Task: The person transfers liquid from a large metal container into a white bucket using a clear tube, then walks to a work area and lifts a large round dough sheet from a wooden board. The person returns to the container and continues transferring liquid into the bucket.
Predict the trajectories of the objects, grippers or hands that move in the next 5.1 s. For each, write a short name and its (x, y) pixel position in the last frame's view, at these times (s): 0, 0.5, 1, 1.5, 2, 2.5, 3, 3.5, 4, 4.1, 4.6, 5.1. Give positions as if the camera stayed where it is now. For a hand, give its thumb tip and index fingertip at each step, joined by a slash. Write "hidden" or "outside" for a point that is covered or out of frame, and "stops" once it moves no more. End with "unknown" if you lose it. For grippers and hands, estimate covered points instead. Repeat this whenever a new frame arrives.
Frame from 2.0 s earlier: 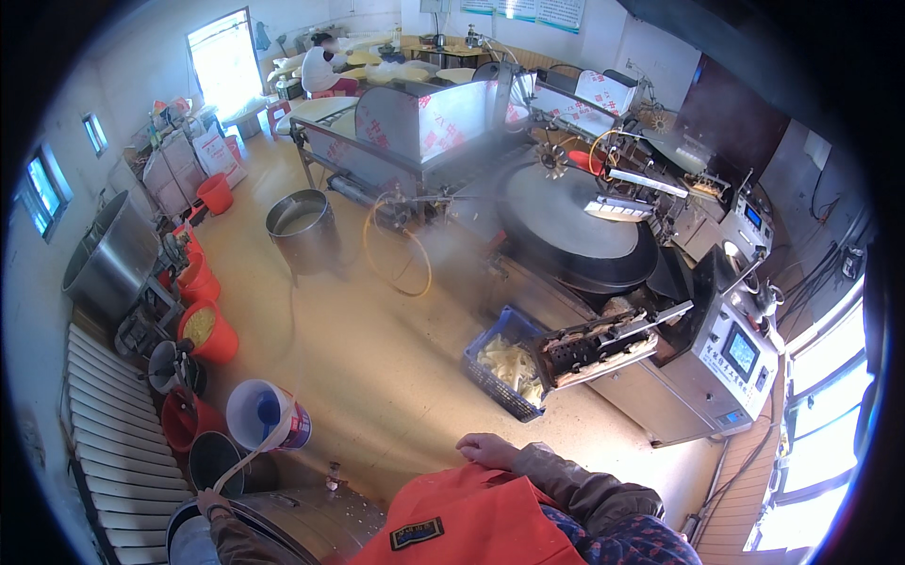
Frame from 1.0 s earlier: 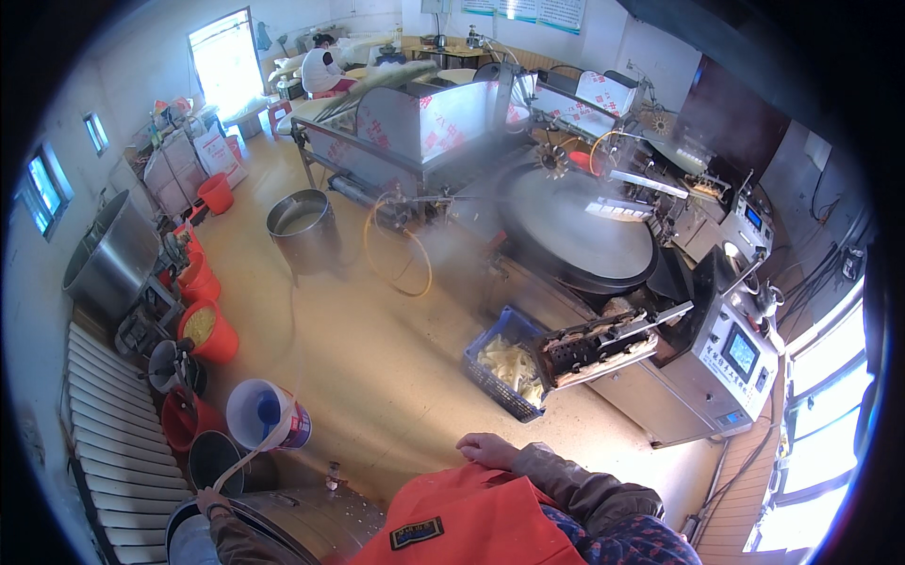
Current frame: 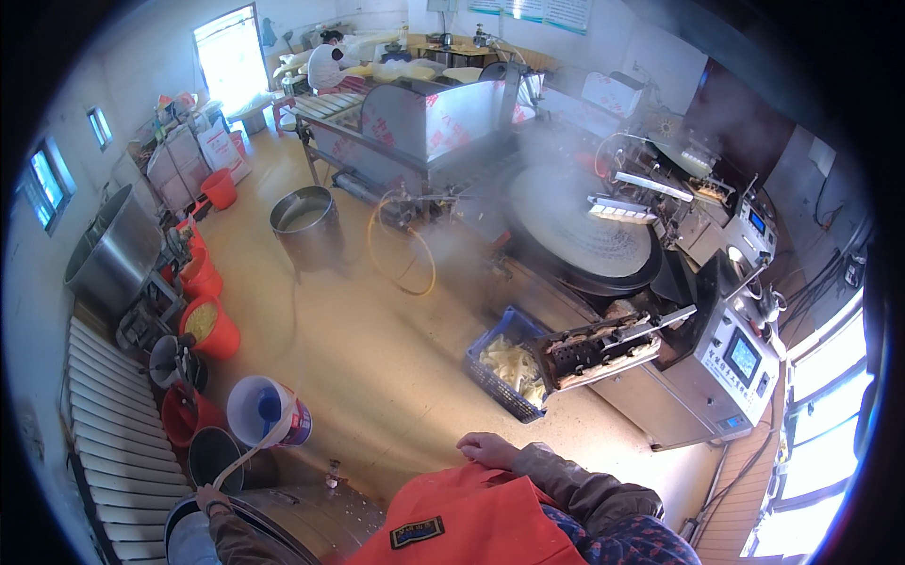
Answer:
clear flexible tube: (283, 427) (270, 445) (225, 468) (231, 471) (228, 492) (227, 499) (199, 498) (168, 434) (173, 404) (172, 403) (171, 357) (226, 342)
large round metal lid: (194, 542) (194, 542) (194, 542) outside outside outside outside outside outside stops
left hand: (217, 495)/(212, 492) (231, 496)/(227, 492) (199, 526)/(185, 519) outside outside outside outside outside outside (205, 531)/(189, 534) (163, 437)/(161, 438) (211, 386)/(211, 389)
right hand: (464, 450)/(460, 448) (477, 447)/(472, 446) (448, 442)/(444, 443) (349, 443)/(341, 438) (231, 489)/(218, 486) (228, 498)/(224, 490) (208, 495)/(209, 495) (185, 405)/(183, 406) (188, 363)/(185, 366) (185, 362)/(183, 366) (196, 317)/(191, 320) (240, 319)/(237, 318)

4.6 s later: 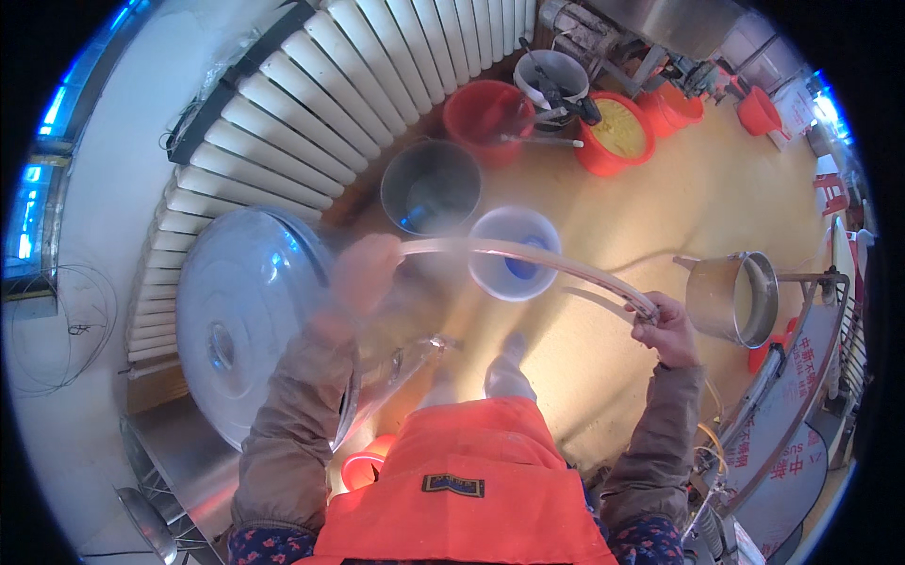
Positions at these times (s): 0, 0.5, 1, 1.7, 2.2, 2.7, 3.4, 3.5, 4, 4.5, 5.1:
clear flexible tube: (557, 263) (599, 270) (526, 269) (545, 273) (482, 280) (467, 269) (462, 303) (463, 302) (502, 281) (498, 290) (476, 315)
left hand: (399, 256)/(398, 249) (532, 223)/(528, 223) (511, 233)/(507, 231) (535, 318)/(529, 314) (475, 300)/(474, 299) (459, 267)/(462, 273) (464, 262)/(465, 279) (465, 262)/(466, 280) (505, 294)/(500, 311) (491, 304)/(493, 305) (463, 285)/(470, 291)
right hand: (632, 335)/(629, 308) (630, 325)/(632, 311) (527, 293)/(529, 283) (541, 271)/(537, 265) (495, 268)/(498, 263) (518, 357)/(513, 356) (522, 340)/(518, 339) (523, 309)/(519, 308) (499, 254)/(496, 259) (501, 262)/(502, 261) (491, 310)/(490, 305)

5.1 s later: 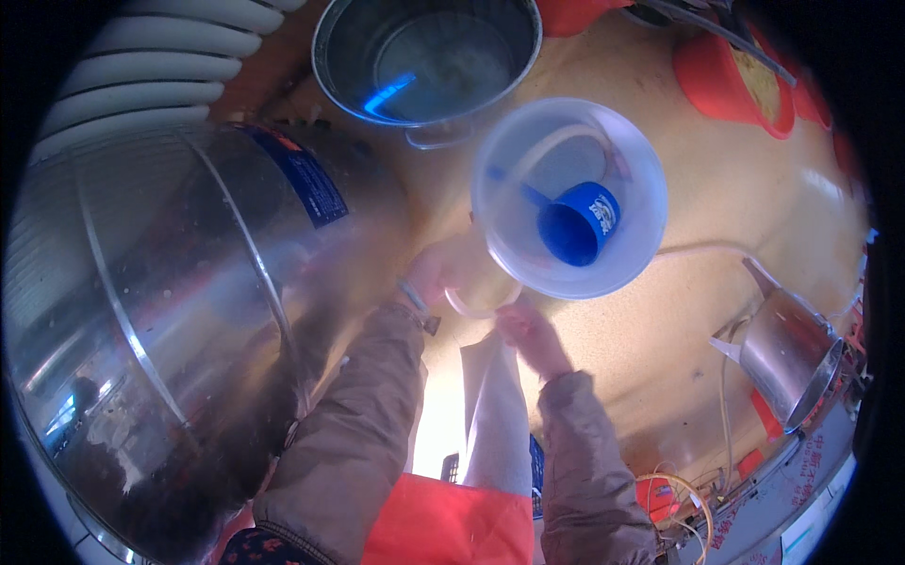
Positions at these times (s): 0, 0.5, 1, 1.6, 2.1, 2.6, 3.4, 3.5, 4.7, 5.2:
clear flexible tube: (471, 312) (451, 281) (444, 255) (424, 217) (475, 335) (567, 356) (581, 296) (581, 296) (583, 299) (593, 294)
left hand: (456, 239)/(468, 254) (445, 194)/(463, 213) (448, 168)/(458, 180) (441, 226)/(424, 221) (453, 246)/(469, 252) (478, 235)/(497, 239) (492, 257)/(492, 254) (493, 258)/(493, 254) (508, 259)/(518, 227) (547, 297)/(556, 268)
right hand: (504, 316)/(504, 299) (473, 310)/(475, 299) (463, 288)/(468, 282) (454, 272)/(458, 260) (514, 339)/(515, 331) (649, 374)/(649, 370) (649, 241)/(652, 213) (649, 242)/(653, 214) (647, 249)/(653, 242) (638, 268)/(633, 262)

